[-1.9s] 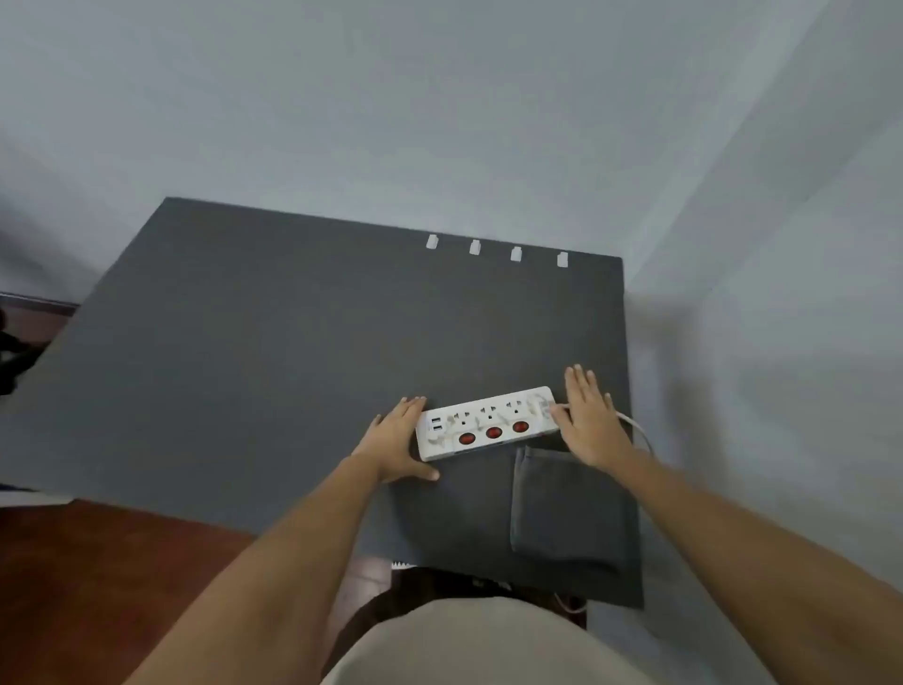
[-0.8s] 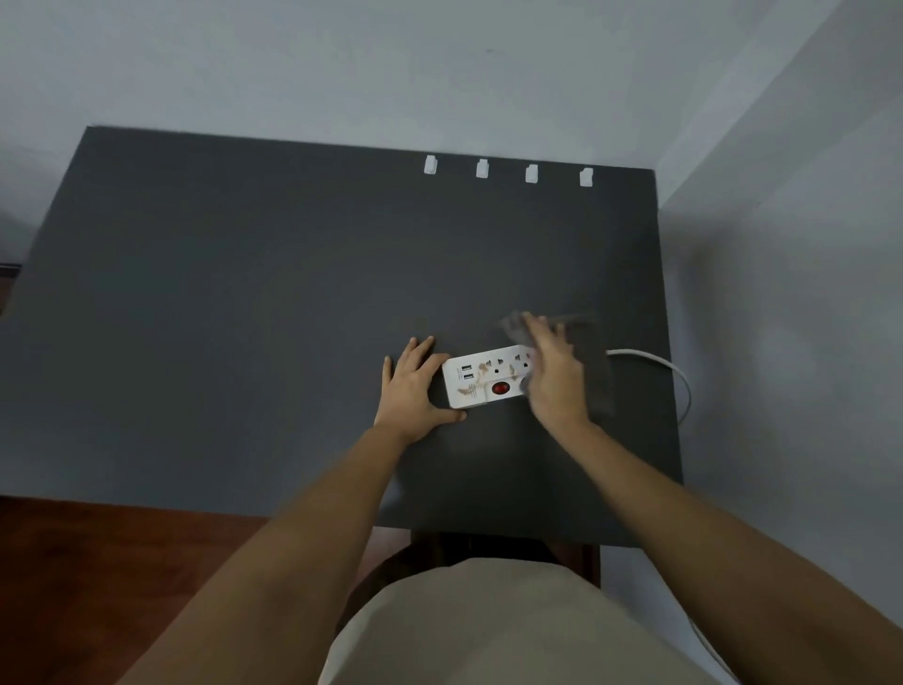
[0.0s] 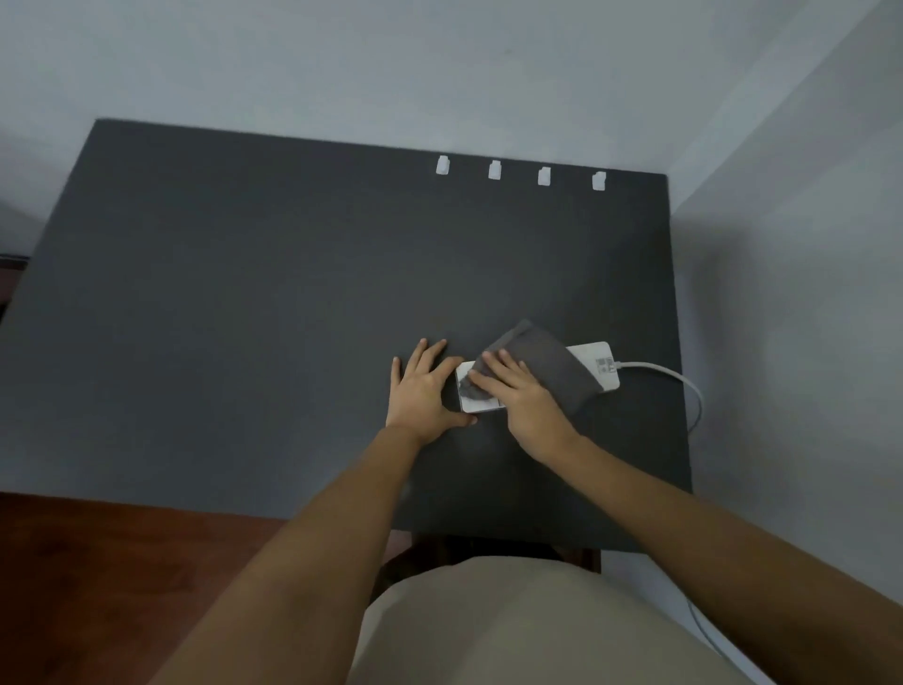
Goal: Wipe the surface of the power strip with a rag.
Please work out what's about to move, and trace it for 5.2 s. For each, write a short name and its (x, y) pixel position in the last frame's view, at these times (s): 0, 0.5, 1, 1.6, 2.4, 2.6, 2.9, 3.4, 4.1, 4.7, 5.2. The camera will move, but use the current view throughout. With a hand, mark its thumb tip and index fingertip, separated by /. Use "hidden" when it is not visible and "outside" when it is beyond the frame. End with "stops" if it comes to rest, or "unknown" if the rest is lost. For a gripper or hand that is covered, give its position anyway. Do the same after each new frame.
white power strip: (538, 377) (534, 378) (530, 382) (535, 384) (550, 378) (557, 372) stops
gray rag: (536, 369) (553, 357) (575, 363) (597, 375) (573, 423) (589, 407) (625, 401) (641, 373) (542, 400) (541, 372) (534, 390)
left hand: (474, 418)/(462, 357) (473, 417)/(461, 356) (474, 417)/(464, 359) (474, 416)/(466, 358) (489, 411)/(480, 362) (502, 404)/(489, 356) (503, 406)/(497, 358) (497, 413)/(493, 359) (489, 425)/(493, 362) (469, 337)/(503, 357) (499, 360)/(491, 360)
right hand: (512, 399)/(476, 365) (538, 385)/(495, 350) (561, 399)/(524, 368) (584, 415)/(541, 367) (539, 407)/(547, 389) (572, 402)/(569, 371) (636, 395)/(625, 377) (688, 348)/(712, 311) (533, 381)/(524, 363) (536, 343)/(537, 335) (531, 367)/(537, 362)

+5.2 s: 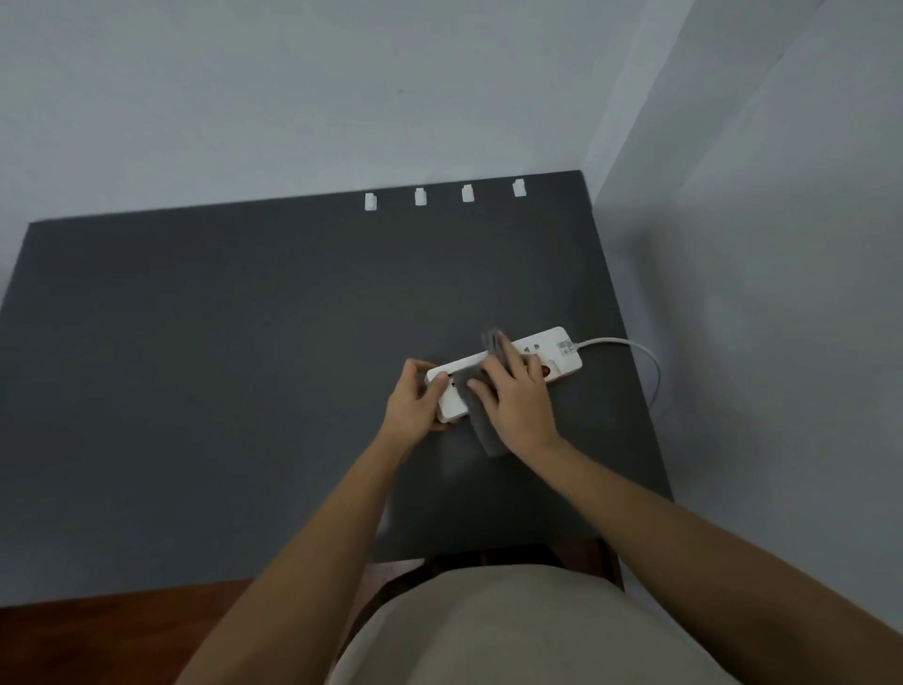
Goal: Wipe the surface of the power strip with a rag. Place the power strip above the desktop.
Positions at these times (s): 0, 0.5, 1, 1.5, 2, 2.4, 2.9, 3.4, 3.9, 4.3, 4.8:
white power strip: (505, 371) (503, 376) (513, 374) (513, 369) (504, 352) (498, 333) (483, 309) (400, 272) (391, 270) (402, 265) (402, 265)
gray rag: (485, 398) (494, 427) (557, 393) (547, 367) (519, 336) (544, 318) (579, 295) (588, 287) (544, 271) (523, 251) (495, 253)
white power strip cable: (638, 345) (638, 345) (638, 345) (638, 345) (638, 345) (604, 312) (572, 281) (547, 257) (504, 241) (583, 261) (583, 261)
left hand: (447, 377)/(440, 378) (446, 384)/(439, 385) (459, 374)/(452, 374) (481, 399)/(462, 387) (468, 361)/(453, 364) (454, 348)/(452, 351) (415, 313)/(414, 314) (331, 257)/(342, 263) (330, 253)/(338, 267) (360, 228)/(363, 248) (472, 238)/(468, 224)
right hand: (479, 377)/(485, 370) (490, 408)/(501, 407) (551, 361)/(560, 362) (555, 326)/(551, 327) (526, 296)/(520, 277) (566, 272)/(561, 257) (577, 237)/(567, 267) (576, 233)/(594, 266) (534, 220)/(547, 238) (509, 224)/(527, 213) (540, 236)/(544, 179)

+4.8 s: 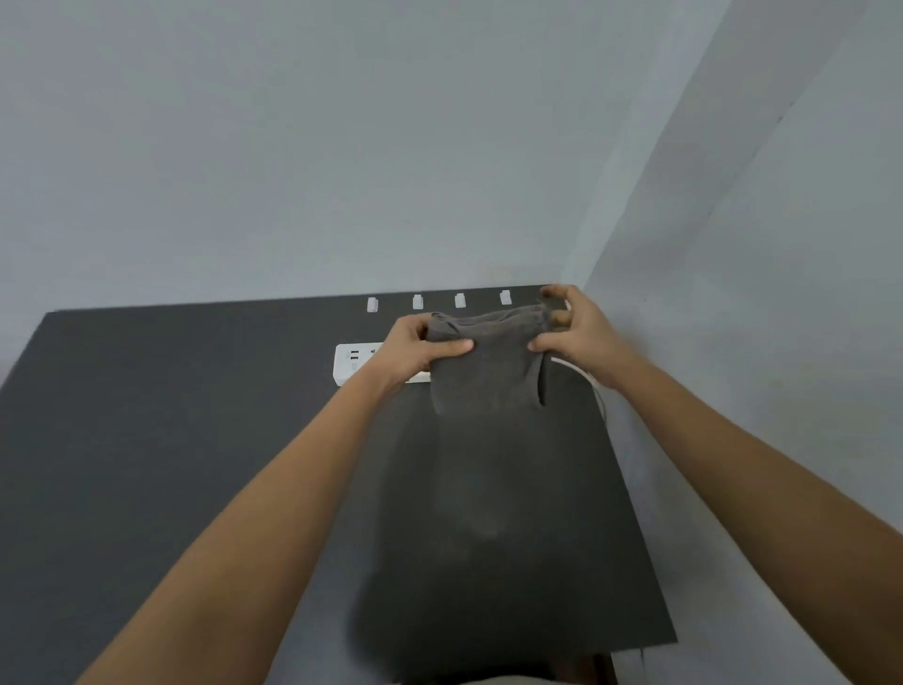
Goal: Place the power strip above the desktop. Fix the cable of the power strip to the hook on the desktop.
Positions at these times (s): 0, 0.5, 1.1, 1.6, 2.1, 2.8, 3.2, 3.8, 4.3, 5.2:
white power strip: (388, 362) (388, 362) (388, 362) (388, 362) (388, 362) (249, 320) (242, 315) (241, 309) (251, 305) (251, 305)
gray rag: (488, 359) (480, 468) (506, 534) (594, 543) stops
white power strip cable: (583, 374) (583, 374) (583, 374) (583, 374) (583, 374) (461, 324) (485, 314) (475, 305) (488, 306) (446, 291)
left hand: (471, 351)/(468, 338) (448, 508)/(444, 494) (486, 580)/(488, 507) (538, 497)/(531, 465) (505, 395)/(514, 355) (369, 331)/(360, 336) (365, 312)/(355, 317) (359, 300)/(355, 298) (407, 302)/(405, 303) (448, 294)/(442, 300)
right hand: (531, 351)/(533, 302) (519, 511)/(519, 496) (540, 593)/(536, 513) (625, 497)/(621, 488) (575, 385)/(576, 369) (397, 323)/(404, 321) (374, 305)/(379, 308) (383, 299)/(390, 303) (415, 295)/(422, 305) (457, 291)/(462, 300)

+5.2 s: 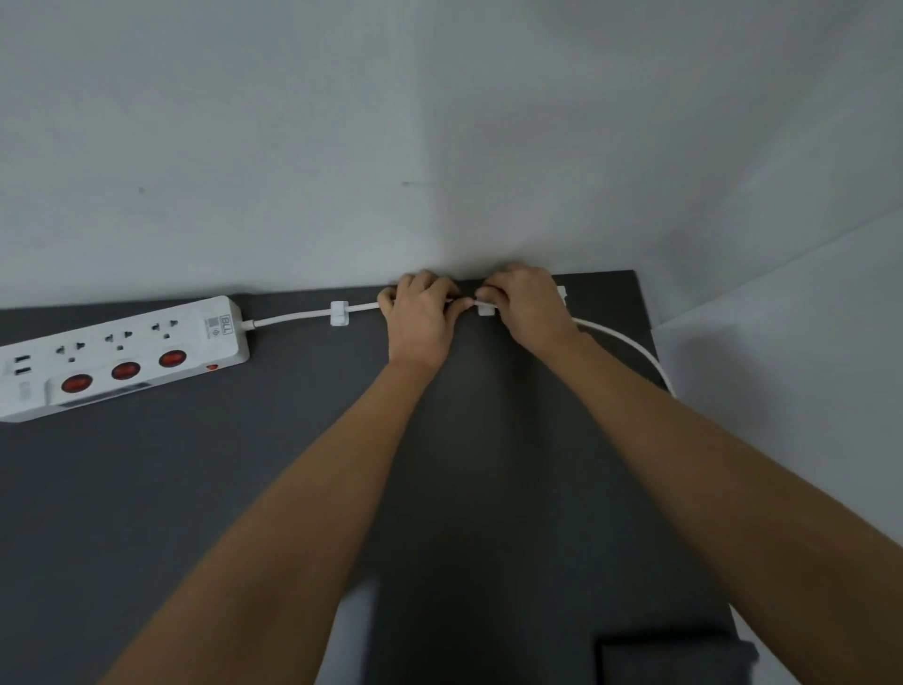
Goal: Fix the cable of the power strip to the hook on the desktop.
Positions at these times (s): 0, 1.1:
white power strip cable: (468, 302) (484, 293)
left hand: (466, 293)/(454, 298) (430, 303)/(390, 266)
right hand: (480, 288)/(486, 299) (553, 306)/(561, 282)

